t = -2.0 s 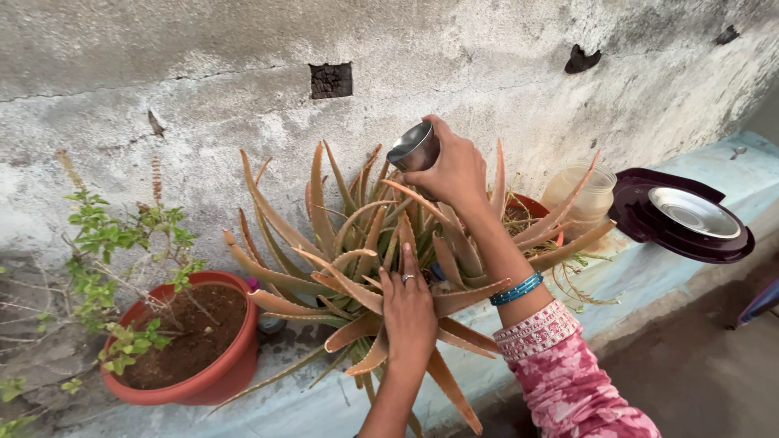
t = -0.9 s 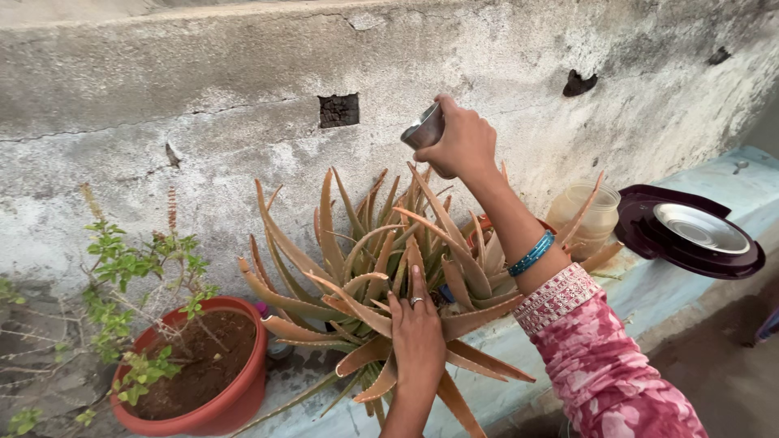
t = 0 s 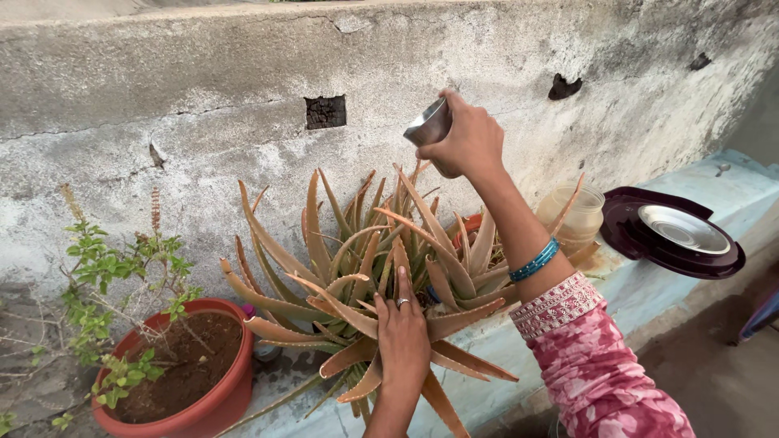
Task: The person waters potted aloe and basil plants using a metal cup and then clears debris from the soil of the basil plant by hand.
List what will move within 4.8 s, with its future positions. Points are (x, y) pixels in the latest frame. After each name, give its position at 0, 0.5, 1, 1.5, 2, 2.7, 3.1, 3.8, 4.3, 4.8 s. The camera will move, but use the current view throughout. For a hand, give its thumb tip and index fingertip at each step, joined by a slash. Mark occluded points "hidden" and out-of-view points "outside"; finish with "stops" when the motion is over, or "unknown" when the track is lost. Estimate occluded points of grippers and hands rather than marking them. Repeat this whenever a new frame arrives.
steel cup: (430, 124) (423, 125) (413, 130) (413, 126) (409, 132) (407, 147) (411, 147) (417, 150) (416, 155) (402, 162)
right hand: (421, 158)/(441, 96) (415, 159)/(436, 98) (405, 165)/(425, 103) (402, 162)/(428, 97) (400, 168)/(421, 104) (404, 177)/(417, 119) (407, 180)/(420, 119) (416, 181)/(424, 121) (414, 188)/(423, 126) (404, 195)/(411, 132)

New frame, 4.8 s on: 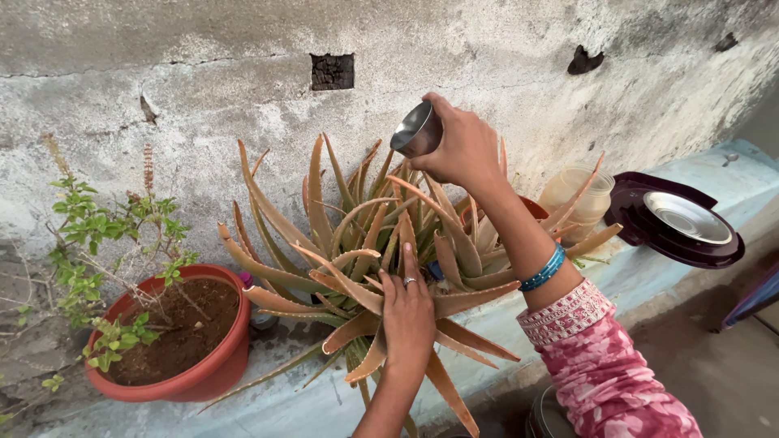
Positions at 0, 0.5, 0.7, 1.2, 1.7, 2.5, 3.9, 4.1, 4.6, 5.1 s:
steel cup: (416, 130) (413, 145) (412, 146) (408, 149) (420, 141) (422, 150) (427, 134) (424, 138) (412, 145) (419, 140)
left hand: (414, 298)/(406, 264) (444, 347)/(439, 321) (436, 357)/(429, 324) (405, 358)/(420, 339) (413, 338)/(410, 319) (402, 327)/(397, 287) (408, 323)/(400, 312) stops
right hand: (416, 167)/(427, 98) (407, 178)/(419, 115) (403, 179)/(416, 115) (396, 182)/(412, 119) (417, 177)/(427, 114) (420, 187)/(425, 120) (423, 165)/(442, 99) (421, 164)/(435, 101) (415, 169)/(422, 105) (411, 170)/(436, 109)

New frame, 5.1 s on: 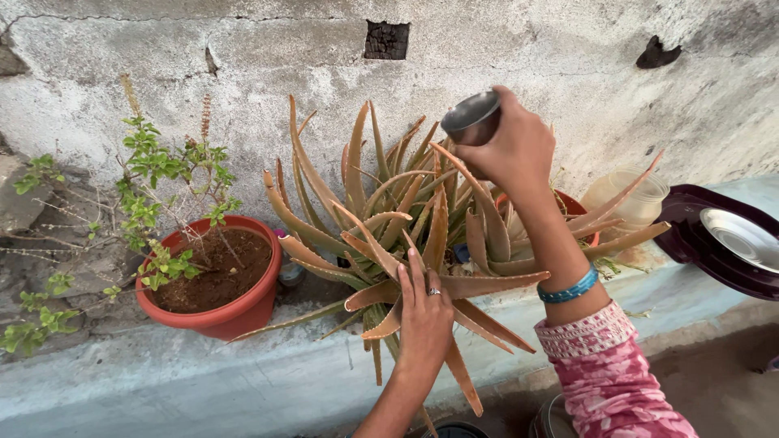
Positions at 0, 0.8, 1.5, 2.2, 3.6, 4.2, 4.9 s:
steel cup: (472, 119) (610, 371) (379, 389) (471, 399) (311, 393) (344, 300) (334, 290)
basil plant in terracotta-colored pot: (211, 274) (211, 274) (211, 274) (211, 274) (211, 274) (211, 274) (161, 251)
left hand: (432, 305)/(429, 291) (520, 417)/(503, 353) (389, 425)/(371, 359) outside/(464, 365) (329, 431)/(301, 372) (258, 323)/(240, 328) (242, 332)/(227, 328)
right hand: (459, 149)/(496, 89) (596, 418)/(615, 309) outside/(422, 332) (514, 424)/(501, 370) (327, 436)/(314, 405) (346, 319)/(344, 314) (280, 316)/(295, 318)

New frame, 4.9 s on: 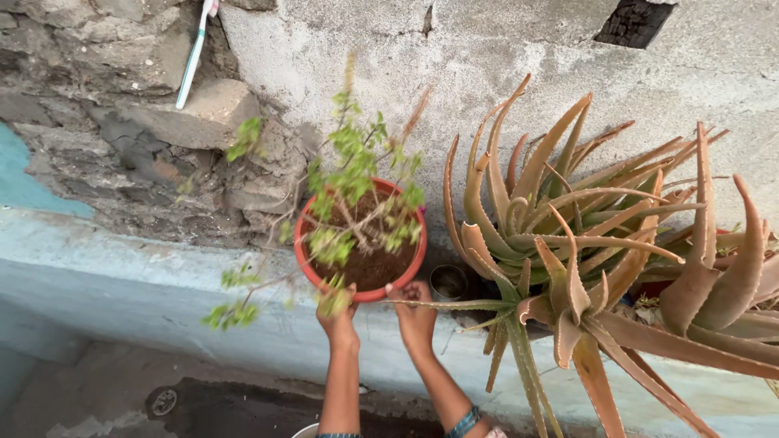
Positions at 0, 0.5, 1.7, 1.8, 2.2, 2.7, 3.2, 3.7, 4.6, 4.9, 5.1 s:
left hand: (351, 288)/(338, 279) (337, 297)/(326, 285) (318, 291)/(318, 291) (322, 292)/(320, 287) (322, 294)/(322, 290) (328, 296)/(324, 294) (329, 296)/(324, 293) (337, 294)/(328, 284) (342, 296)/(333, 287) (339, 296)/(334, 287) (334, 297)/(332, 286)
right hand: (389, 286)/(400, 291) (412, 252)/(407, 231) (381, 226)/(378, 217) (377, 228)/(373, 217) (375, 228)/(373, 206) (373, 219)/(363, 202) (388, 237)/(390, 226) (393, 268)/(392, 263) (365, 287)/(348, 273) (347, 302)/(342, 290) (328, 293)/(326, 279)

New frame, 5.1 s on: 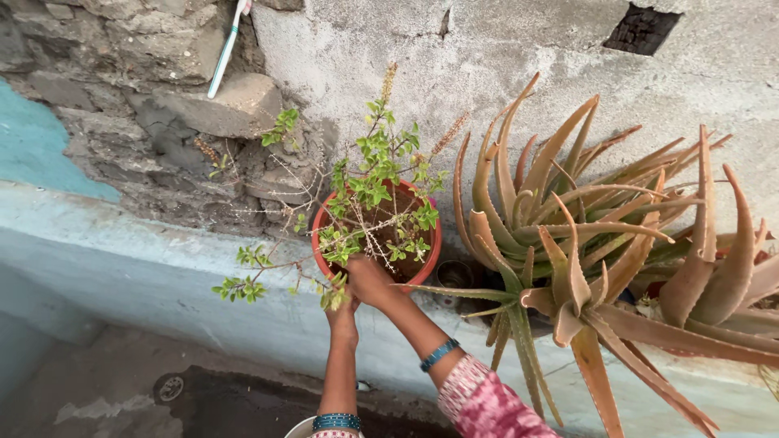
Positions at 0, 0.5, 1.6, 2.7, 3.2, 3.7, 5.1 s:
basil plant in terracotta-colored pot: (376, 237) (369, 240) (368, 237) (371, 232) (372, 232) (370, 218) (367, 216)
left hand: (349, 287)/(347, 277) (338, 289)/(334, 272) (354, 292)/(346, 284) (357, 283)/(352, 275) (362, 278)/(353, 273) (358, 245)/(353, 257) (357, 279)/(371, 270)
right hand: (343, 283)/(342, 269) (321, 272)/(321, 264) (395, 269)/(390, 261) (373, 284)/(359, 280) (384, 278)/(376, 279) (371, 246)/(378, 253) (347, 288)/(358, 289)

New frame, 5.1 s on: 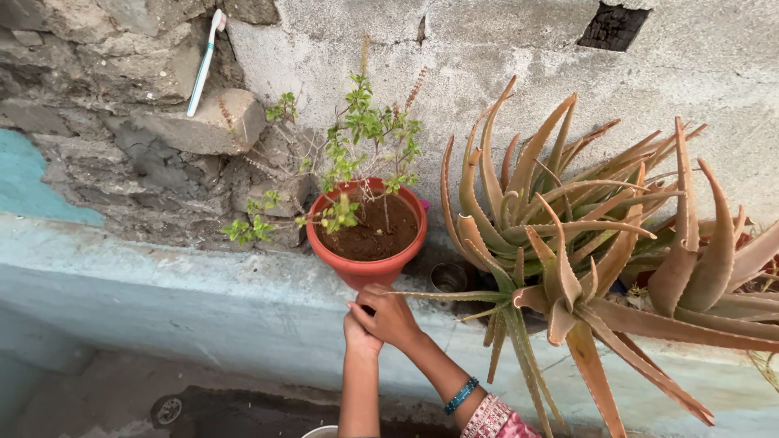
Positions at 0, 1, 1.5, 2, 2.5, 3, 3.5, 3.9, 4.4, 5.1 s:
clump of dark soil debris: hidden (367, 295) (367, 291) (364, 295) (361, 302) (347, 321) (307, 288) (276, 263) stops
left hand: (357, 296)/(371, 287) (362, 267)/(364, 279) (362, 269)/(364, 282) (361, 271)/(363, 282) (360, 278)/(366, 280) (342, 301)/(346, 299) (283, 311)/(293, 305) (289, 267)/(291, 263) (322, 222)/(325, 206) (323, 229)/(320, 225)
right hand: (349, 306)/(361, 307) (375, 236)/(373, 238) (378, 250)/(372, 247) (371, 240)/(368, 236) (367, 284)/(365, 280) (353, 313)/(355, 303) (345, 257)/(353, 260) (350, 258)/(355, 258) (351, 262)/(355, 262) (353, 265)/(358, 267)

